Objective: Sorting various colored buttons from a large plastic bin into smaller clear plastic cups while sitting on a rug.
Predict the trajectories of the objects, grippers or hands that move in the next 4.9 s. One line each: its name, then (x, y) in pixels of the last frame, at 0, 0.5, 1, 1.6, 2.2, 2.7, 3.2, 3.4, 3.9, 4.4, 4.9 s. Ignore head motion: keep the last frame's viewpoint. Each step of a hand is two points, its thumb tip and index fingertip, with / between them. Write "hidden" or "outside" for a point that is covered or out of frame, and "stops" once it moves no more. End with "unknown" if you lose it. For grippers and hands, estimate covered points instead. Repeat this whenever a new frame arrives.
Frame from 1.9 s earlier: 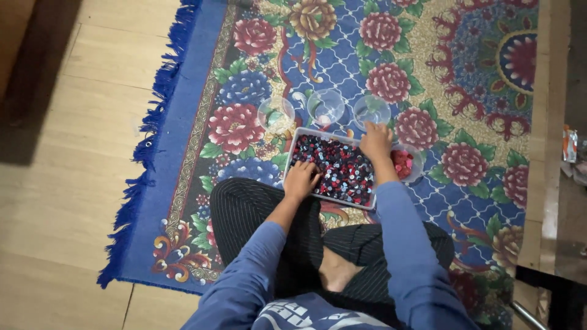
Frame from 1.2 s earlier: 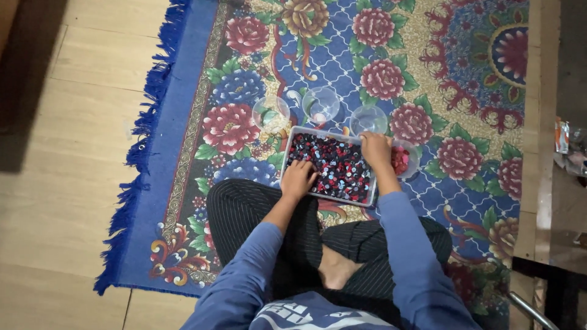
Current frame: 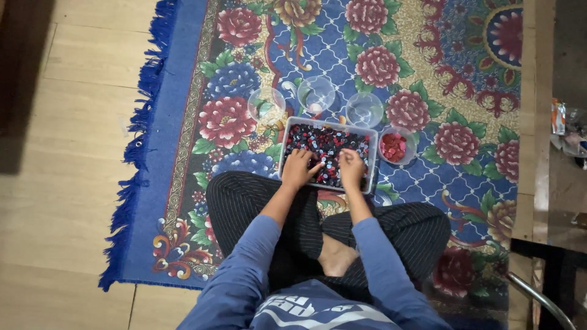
black button: (344, 154) (363, 132) (364, 118) stops
left hand: (321, 166)/(314, 160) (320, 163)/(314, 159) (327, 181)/(318, 148) (319, 174)/(319, 156) (309, 158)/(310, 140) (307, 152)/(302, 131) (320, 166)/(320, 157) (329, 177)/(326, 172) (327, 170)/(326, 167) (324, 165)/(321, 165) (310, 157)/(310, 149)
right hand: (343, 154)/(344, 151) (361, 135)/(365, 129) (334, 164)/(352, 151) (325, 170)/(330, 156) (341, 161)/(342, 150) (350, 161)/(357, 147) (357, 164)/(356, 151) (352, 174)/(341, 178) (355, 159)/(351, 150) (351, 160)/(352, 152) (346, 159)/(351, 153)

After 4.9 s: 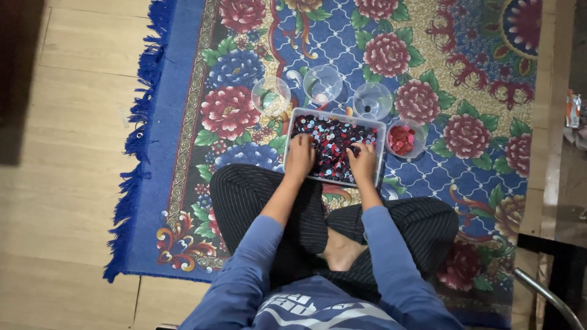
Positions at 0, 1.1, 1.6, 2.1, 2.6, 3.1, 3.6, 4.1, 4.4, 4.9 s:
black button: hidden (360, 145) (367, 122) (366, 102) stops
left hand: (311, 149)/(311, 140) (318, 147)/(314, 145) (314, 144)/(312, 143) (321, 151)/(314, 145) (313, 148)/(315, 141) (321, 154)/(324, 149) (322, 160)/(322, 154) (319, 149)/(317, 146) stops
right hand: (348, 152)/(353, 145) (359, 144)/(359, 143) (368, 122)/(366, 125) (332, 146)/(333, 139) (333, 153)/(336, 152) (351, 153)/(353, 150) (358, 152)/(361, 150) (329, 155)/(329, 151) (325, 164)/(324, 160) (356, 140)/(359, 138)

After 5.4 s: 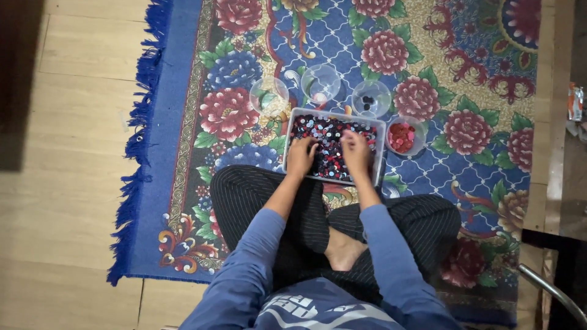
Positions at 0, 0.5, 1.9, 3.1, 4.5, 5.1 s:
black button: hidden (335, 153) (373, 100) stops
right hand: (341, 139)/(345, 131) (332, 155)/(334, 153) (343, 145)/(344, 140) (405, 135)/(399, 129) (345, 158)/(355, 141) (356, 151)/(362, 138)

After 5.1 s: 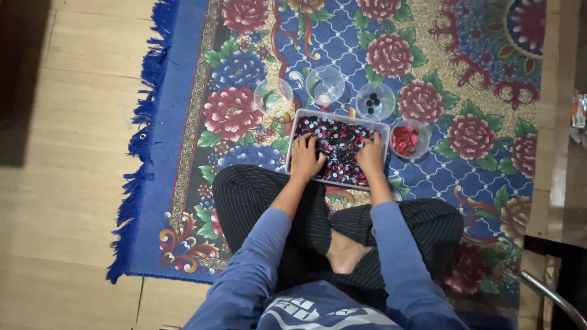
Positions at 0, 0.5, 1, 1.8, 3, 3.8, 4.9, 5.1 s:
right hand: (358, 152)/(364, 139) (364, 148)/(364, 138) (360, 147)/(362, 142) (357, 148)/(360, 138) (413, 144)/(405, 138) (398, 118)/(402, 106) (347, 161)/(347, 156) (347, 161)/(351, 160)

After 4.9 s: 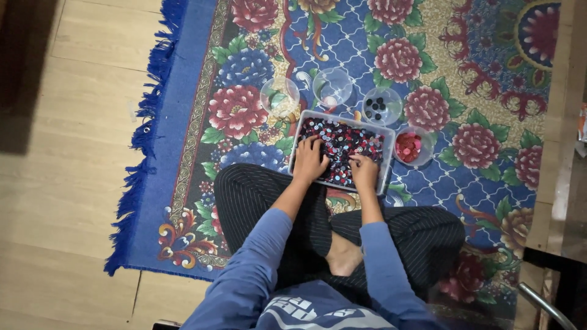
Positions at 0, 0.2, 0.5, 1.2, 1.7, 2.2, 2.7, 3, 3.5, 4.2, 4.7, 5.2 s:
left hand: (325, 157)/(322, 142) (325, 157)/(322, 143) (325, 158)/(321, 144) (327, 161)/(334, 144) (326, 164)/(332, 149) (323, 159)/(322, 139) (327, 166)/(323, 149) (330, 178)/(328, 180) (329, 160)/(330, 148) (321, 176)/(311, 155) (343, 175)/(331, 152) (314, 152)/(310, 134)
right hand: (350, 163)/(350, 159) (350, 164)/(354, 162) (345, 164)/(352, 164) (345, 161)/(350, 161) (347, 161)/(350, 160) (352, 163)/(350, 164) (343, 161)/(345, 149) (337, 179)/(334, 179) (342, 160)/(342, 143) (343, 179)/(353, 161) (332, 163)/(346, 158) (348, 154)/(351, 144)

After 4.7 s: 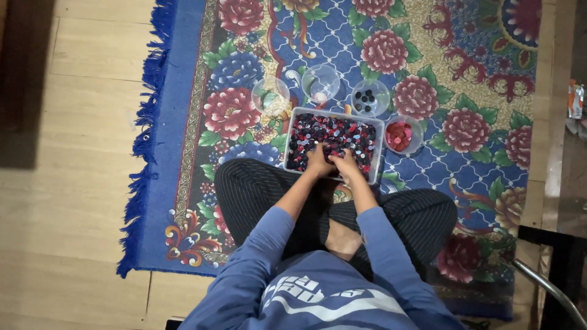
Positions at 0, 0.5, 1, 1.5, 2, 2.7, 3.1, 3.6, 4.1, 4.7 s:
left hand: (339, 167)/(326, 145) (308, 145)/(303, 128) (308, 154)/(310, 144) (314, 162)/(316, 146) (305, 153)/(303, 144) (313, 154)/(313, 146) stops
right hand: (327, 156)/(341, 149) (342, 146)/(344, 136) (343, 159)/(339, 148) (351, 158)/(348, 145) (350, 158)/(345, 151) (334, 161)/(330, 149) (334, 158)/(336, 153) (338, 156)/(341, 155) (349, 155)/(352, 151) (349, 158)/(350, 150)

